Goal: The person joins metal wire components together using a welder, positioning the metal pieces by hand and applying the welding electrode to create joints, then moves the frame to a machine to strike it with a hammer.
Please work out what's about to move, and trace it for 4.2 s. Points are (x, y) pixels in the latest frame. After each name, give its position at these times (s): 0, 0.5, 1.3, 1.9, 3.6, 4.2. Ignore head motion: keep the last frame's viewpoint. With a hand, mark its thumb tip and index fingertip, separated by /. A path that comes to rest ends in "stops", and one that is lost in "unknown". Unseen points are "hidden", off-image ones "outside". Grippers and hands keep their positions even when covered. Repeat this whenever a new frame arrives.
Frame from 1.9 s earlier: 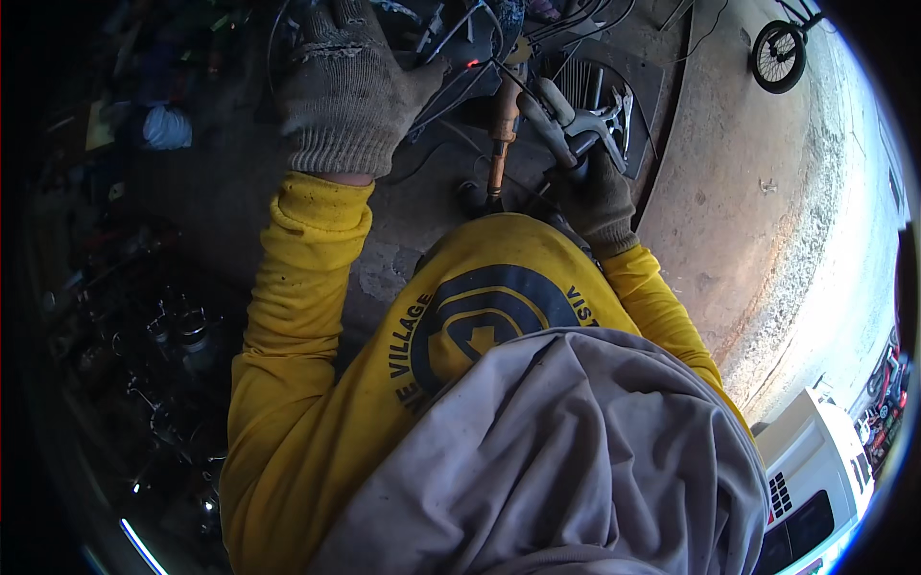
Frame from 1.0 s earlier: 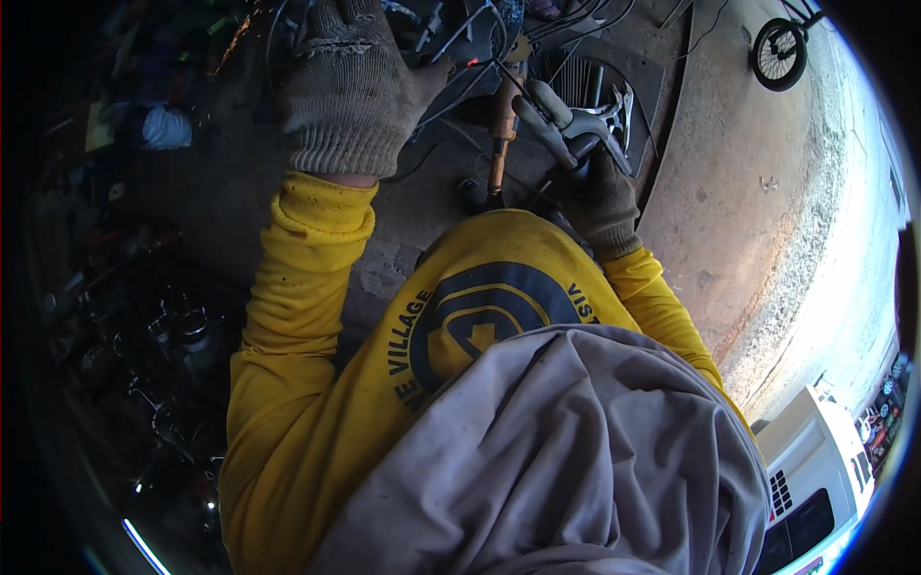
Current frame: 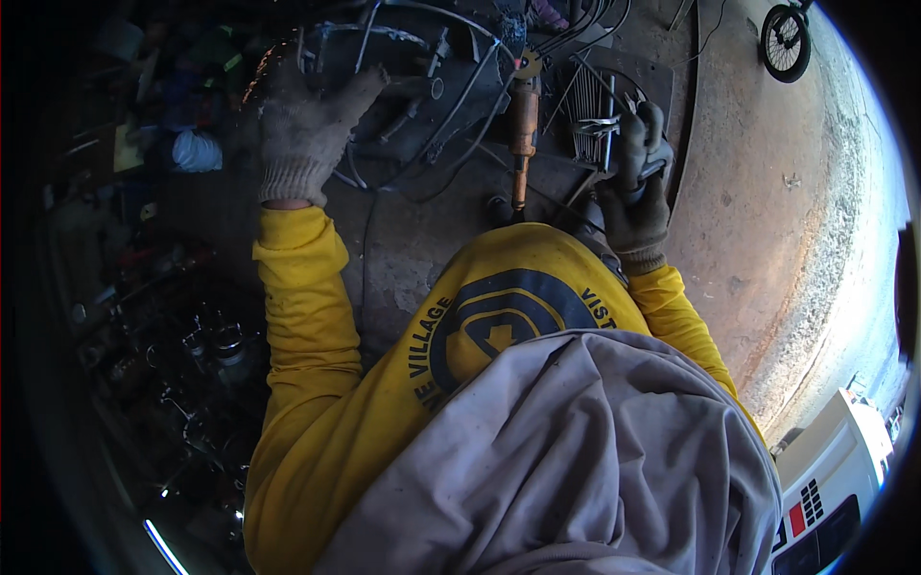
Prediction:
round metal wire frame: (406, 89) (424, 98) (413, 62) (408, 86) (425, 107) (432, 114)
welding electrode holder: (638, 147) (650, 136) (638, 137) (595, 133) (602, 133) (574, 129)
left hand: (387, 89)/(331, 39) (331, 79)/(340, 83) (417, 115)/(371, 74) (420, 148)/(449, 129) (430, 122)/(392, 86) (440, 127)/(406, 86)
right hand: (605, 186)/(635, 154) (615, 173)/(645, 148) (607, 181)/(630, 158) (582, 188)/(597, 164) (588, 186)/(604, 166) (564, 184)/(584, 165)

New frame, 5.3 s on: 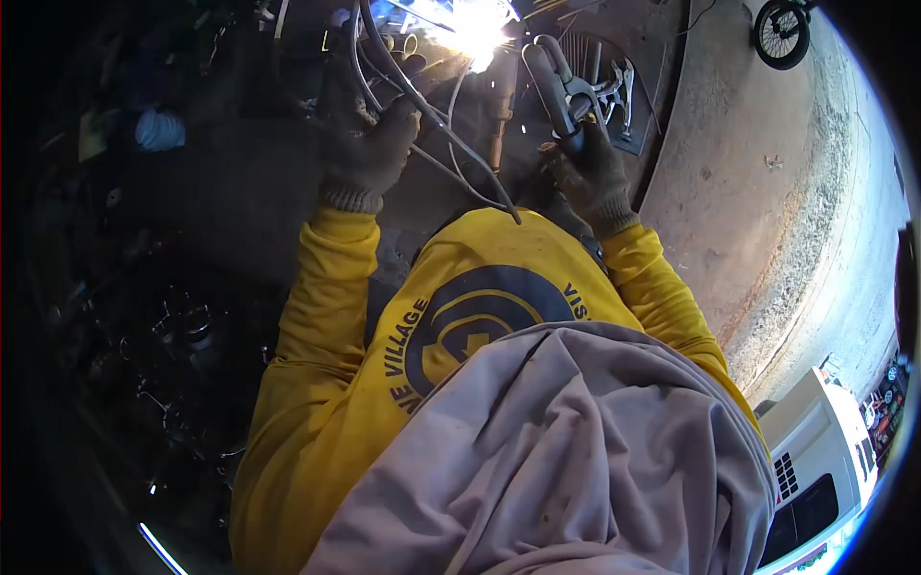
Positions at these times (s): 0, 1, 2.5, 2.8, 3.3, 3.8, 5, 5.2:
round metal wire frame: (403, 78) (402, 80) (404, 73) (407, 67) (410, 61) (413, 59) stops
welding electrode holder: (555, 92) (561, 92) (558, 97) (551, 98) (546, 96) (542, 95) (533, 110) (531, 108)
left hand: (416, 101)/(369, 35) (410, 93)/(369, 35) (398, 69)/(365, 29) (376, 64)/(366, 28) (391, 68)/(368, 19) (403, 73)/(373, 17) (389, 66)/(367, 21) (406, 75)/(368, 23)
right hand: (547, 149)/(562, 130) (549, 151)/(571, 119) (552, 148)/(573, 114) (541, 153)/(566, 132) (539, 153)/(561, 128) stops

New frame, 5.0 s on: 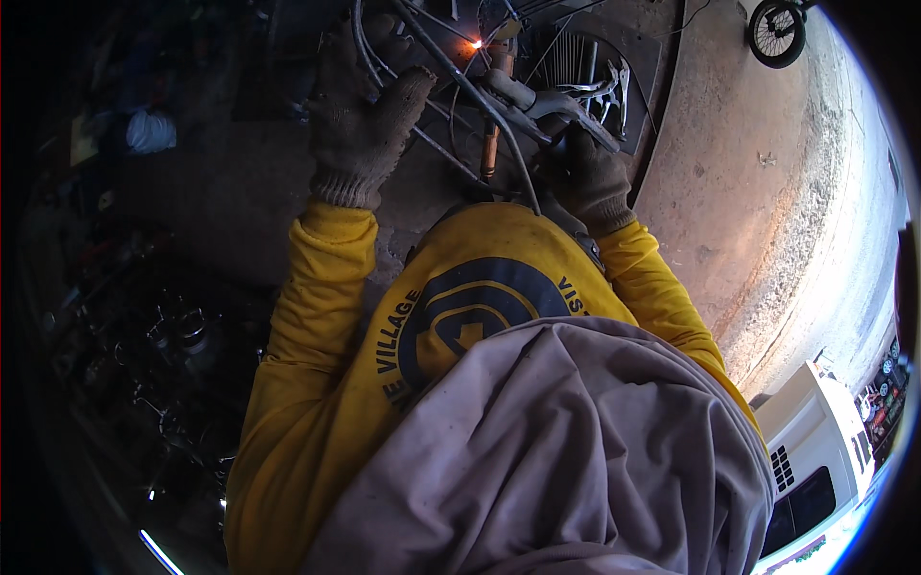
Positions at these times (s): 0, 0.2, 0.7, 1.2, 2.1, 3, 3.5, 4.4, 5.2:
round metal wire frame: (417, 55) (417, 55) (415, 54) (402, 59) (400, 59) (400, 65) (398, 71) (403, 60) (408, 51)
welding electrode holder: (530, 109) (528, 108) (525, 108) (577, 95) (552, 104) (543, 105) (538, 105) (582, 109) (541, 95)
left hand: (386, 67)/(364, 20) (404, 76)/(364, 22) (422, 78)/(366, 1) (400, 65)/(376, 24) (376, 70)/(355, 29) (389, 66)/(359, 26) (370, 70)/(363, 34) (385, 65)/(363, 15) (402, 67)/(391, 3)
right hand: (549, 154)/(556, 124) (544, 155)/(558, 125) (540, 154)/(561, 123) (560, 147)/(587, 122) (550, 161)/(573, 130) unknown

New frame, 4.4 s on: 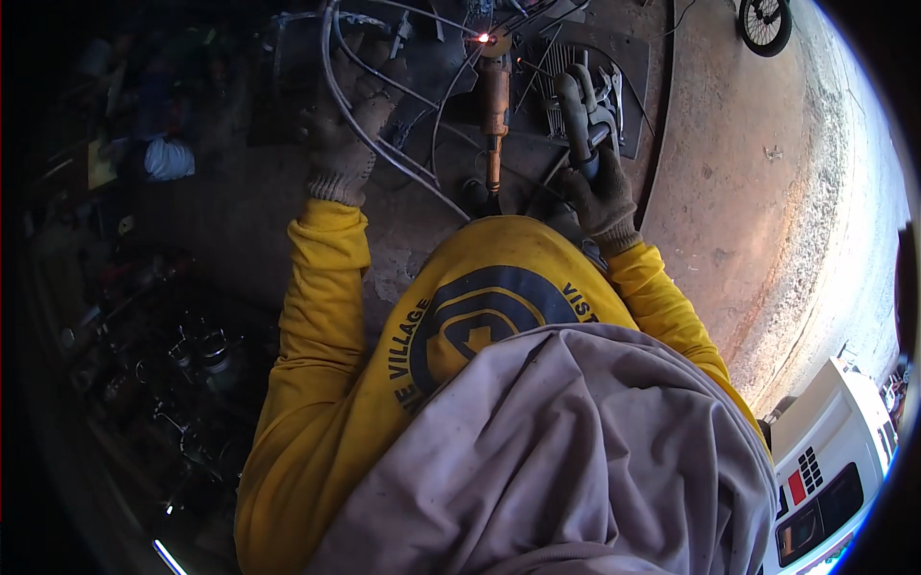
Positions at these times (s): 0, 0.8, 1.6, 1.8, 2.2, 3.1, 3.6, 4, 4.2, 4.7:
round metal wire frame: (403, 83) (407, 75) (408, 77) (406, 78) (405, 75) (399, 75) (398, 77) (397, 74) (402, 67) (412, 61)
welding electrode holder: (578, 118) (537, 107) (531, 106) (530, 105) (545, 101) (527, 105) (523, 106) (539, 103) (539, 107) (531, 110)
left hand: (386, 89)/(362, 43) (403, 91)/(388, 31) (403, 95)/(379, 37) (401, 93)/(385, 38) (407, 91)/(396, 33) (408, 88)/(392, 32) (400, 90)/(378, 42) (404, 84)/(379, 22) (414, 61)/(397, 10) (423, 52)/(408, 3)
right hand: (565, 174)/(580, 149) (542, 169)/(556, 128) (537, 164)/(546, 151) (537, 163)/(545, 152) (543, 159)/(558, 116) (529, 166)/(544, 130) (527, 161)/(538, 124) (540, 161)/(556, 115) (539, 167)/(555, 129) (537, 167)/(554, 128)

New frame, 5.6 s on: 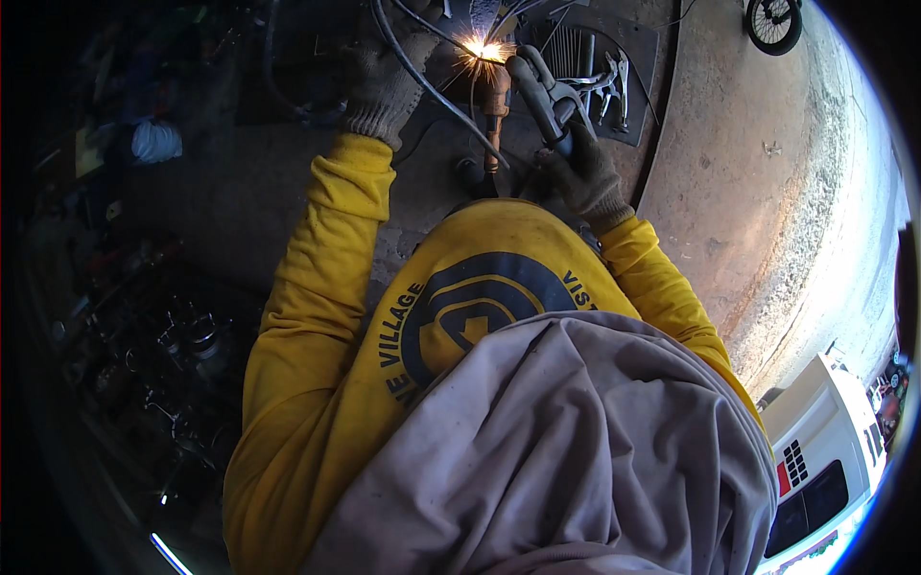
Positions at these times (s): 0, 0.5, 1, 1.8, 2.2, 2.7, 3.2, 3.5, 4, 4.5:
welding electrode holder: (540, 98) (547, 100) (535, 100) (535, 100) (551, 98) (536, 102) (533, 102) (533, 104) (565, 93) (567, 101)
left hand: (427, 46)/outside (426, 47)/(411, 2) (434, 42)/(420, 1) (419, 48)/(405, 12) (424, 48)/(410, 14) (429, 47)/(413, 16) (417, 52)/(403, 24) (421, 44)/(386, 11) (422, 35)/outside (427, 29)/outside
right hand: (541, 157)/(556, 124) (548, 155)/(564, 119) (540, 156)/(557, 124) (543, 151)/(552, 122) (550, 152)/(566, 108) (539, 157)/(557, 123) (536, 154)/(552, 117) (533, 155)/(542, 118) (556, 148)/(572, 112) (556, 159)/(576, 132)

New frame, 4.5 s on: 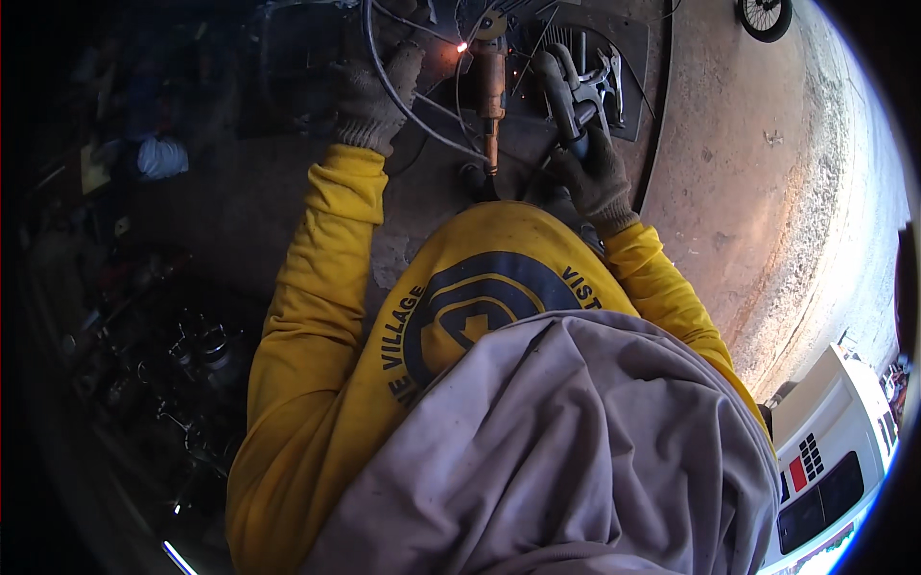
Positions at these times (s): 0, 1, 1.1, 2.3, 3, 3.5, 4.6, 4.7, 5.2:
round metal wire frame: (417, 50) (403, 30) (404, 30) (399, 42) stops
welding electrode holder: (561, 98) (572, 94) (572, 94) (563, 98) (528, 82) (527, 81) (539, 79) (534, 80) (525, 83)
left hand: (419, 35)/(388, 1) (346, 32)/(368, 27) (344, 30)/(367, 25) (392, 52)/(388, 8) (414, 72)/(400, 23) (409, 75)/(399, 22) (418, 71)/(403, 17) stops
right hand: (553, 155)/(572, 128) (562, 151)/(576, 132) (563, 152)/(576, 133) (559, 155)/(576, 128) (535, 142)/(550, 107) (530, 144)/(542, 98) (541, 134)/(555, 88) (536, 136)/(552, 93) (529, 139)/(546, 106)

